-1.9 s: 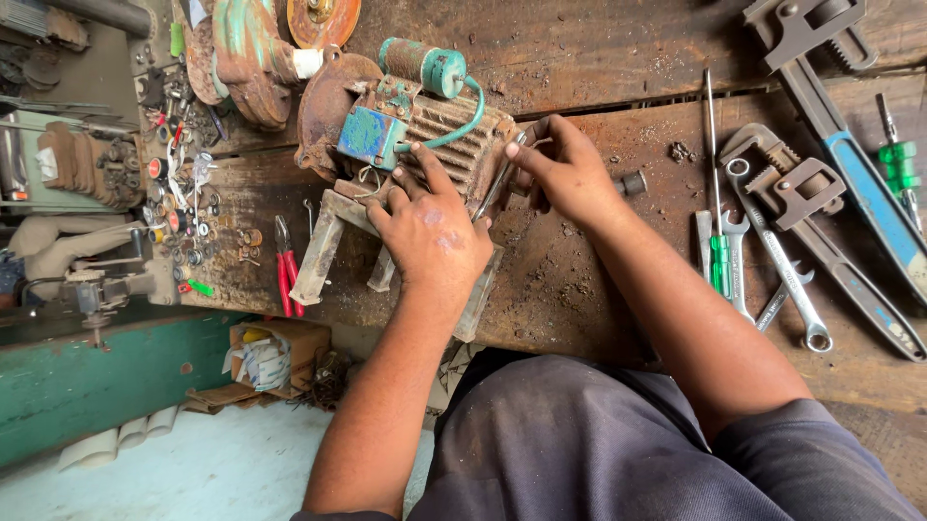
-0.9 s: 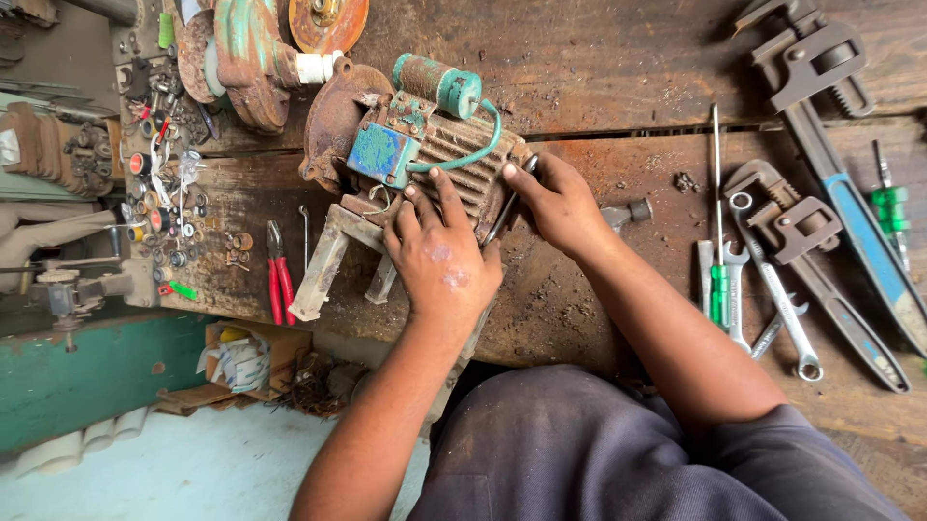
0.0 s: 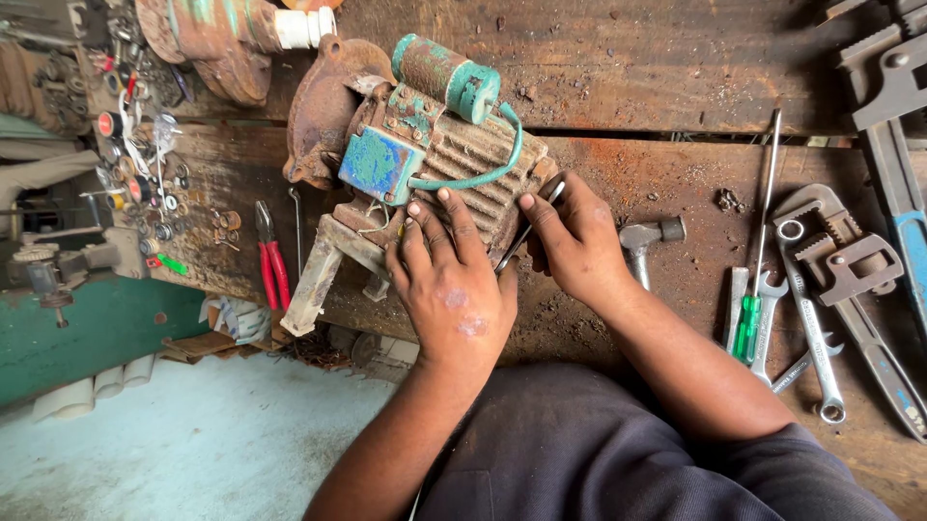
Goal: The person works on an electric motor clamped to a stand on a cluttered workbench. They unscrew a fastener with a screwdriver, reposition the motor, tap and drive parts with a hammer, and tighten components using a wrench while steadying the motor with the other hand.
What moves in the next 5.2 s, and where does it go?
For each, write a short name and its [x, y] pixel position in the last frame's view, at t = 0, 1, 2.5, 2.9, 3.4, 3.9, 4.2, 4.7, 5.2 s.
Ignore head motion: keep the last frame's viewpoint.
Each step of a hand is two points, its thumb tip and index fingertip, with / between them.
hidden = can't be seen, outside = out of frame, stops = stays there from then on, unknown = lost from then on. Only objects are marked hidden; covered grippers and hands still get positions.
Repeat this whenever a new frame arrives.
small open-ended spanner: [529, 226] [536, 231] [573, 240] [579, 324] [436, 329] [388, 343] [514, 435] [596, 329] [576, 344]
left hand: [507, 262]/[442, 189] [510, 266]/[445, 193] [486, 327]/[419, 251] [495, 377]/[506, 342] [401, 330]/[405, 323] [383, 354]/[411, 339] [467, 488]/[498, 480] [602, 322]/[592, 314] [607, 340]/[612, 343]
right hand: [528, 198]/[539, 209] [532, 205]/[549, 214] [585, 225]/[590, 226] [624, 312]/[605, 298] [481, 351]/[463, 330] [408, 386]/[383, 379] [534, 443]/[561, 450] [714, 371]/[745, 364] [724, 337]/[737, 313]

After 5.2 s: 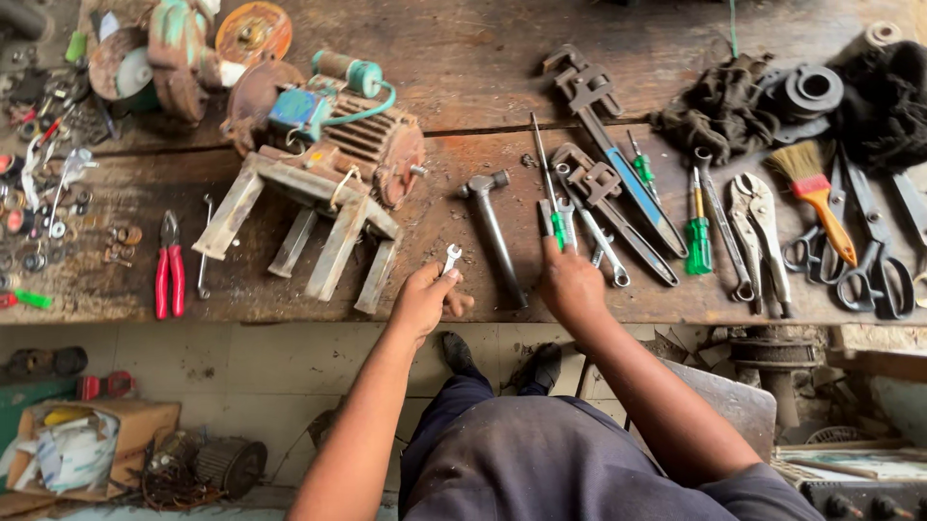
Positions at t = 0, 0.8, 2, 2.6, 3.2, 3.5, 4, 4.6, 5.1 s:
small open-ended spanner: [446, 269] [461, 294] [458, 281] [451, 307] [394, 334] [281, 342] [82, 289] [100, 271] [96, 268]
flat steel chisel: [547, 229] [513, 285] [547, 292] [550, 245] [536, 250] stops
left hand: [466, 258]/[472, 266] [474, 292]/[474, 310] [470, 286]/[467, 300] [461, 313]/[469, 324] [405, 331]/[420, 336] [294, 337]/[312, 332] [105, 276]/[96, 268] [141, 290]/[118, 270] [226, 189]/[224, 165]
right hand: [546, 259]/[547, 238] [531, 293]/[544, 283] [595, 287]/[579, 285] [558, 273]/[564, 268] [522, 193]/[529, 184] [392, 351]/[376, 329] [144, 272]/[135, 266] [301, 305]/[311, 283] [467, 124]/[483, 124]

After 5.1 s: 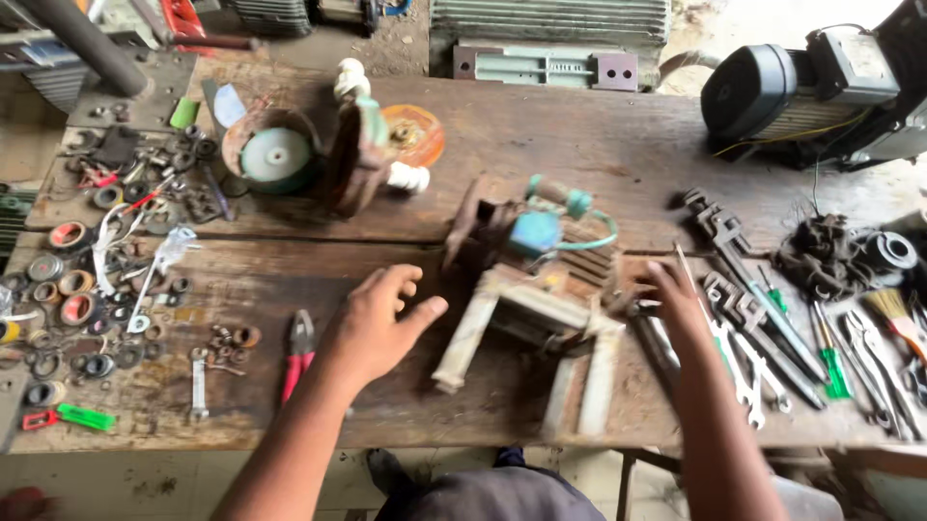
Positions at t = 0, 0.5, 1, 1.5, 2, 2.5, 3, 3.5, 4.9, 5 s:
rusty electric motor with metal stand: [543, 263] [529, 263] [524, 263] [534, 266] [662, 248] [653, 297] [542, 321] [542, 300] stops
left hand: [438, 310]/[416, 280] [483, 287]/[431, 305] [476, 274]/[431, 307] [483, 284]/[453, 313] [588, 249]/[539, 256] [575, 275]/[535, 273] [518, 292]/[526, 274] [447, 295]/[435, 274] [534, 446]/[605, 426] [524, 440]/[609, 422]
right hand: [648, 260]/[640, 256] [593, 211]/[548, 232] [543, 208]/[516, 232] [562, 223]/[545, 246] [731, 225]/[708, 234] [755, 301]/[752, 287] [581, 344]/[643, 321] [692, 386]/[679, 354] outside/[566, 495] [574, 475]/[604, 416]

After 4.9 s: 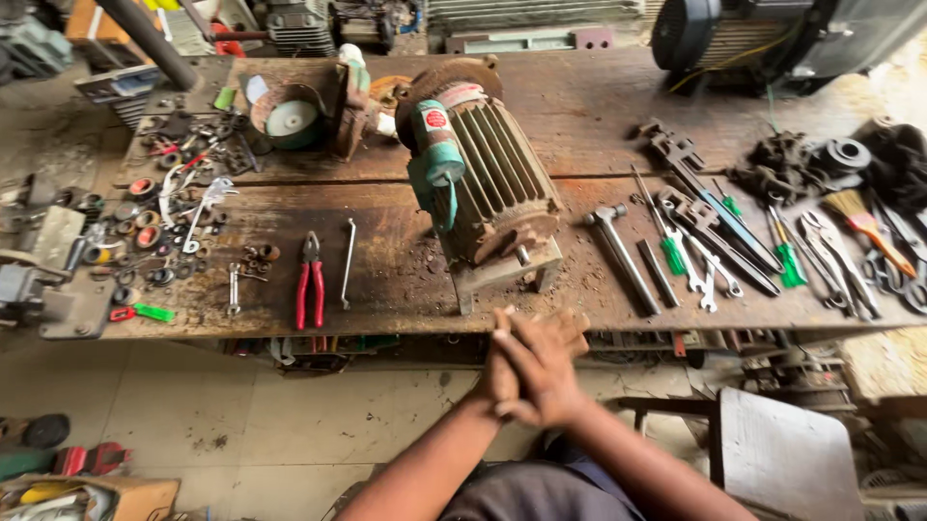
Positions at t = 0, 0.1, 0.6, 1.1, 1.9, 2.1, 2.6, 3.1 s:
flat steel chisel: [656, 272] [656, 272] [656, 272] [641, 271] [667, 213] [631, 140] [552, 141] [524, 148]
left hand: [487, 308]/[558, 305] [478, 301]/[561, 301] [530, 282]/[600, 275] [545, 329]/[550, 345] [548, 297]/[537, 281] [556, 184]/[564, 182] [567, 128]/[554, 146] [538, 150]/[503, 160]
right hand: [495, 400]/[507, 335] [529, 342]/[549, 287] [606, 308]/[614, 259] [624, 293]/[629, 266] [652, 227]/[637, 202] [631, 217]/[597, 189] [607, 204]/[601, 175] [593, 284]/[609, 252]

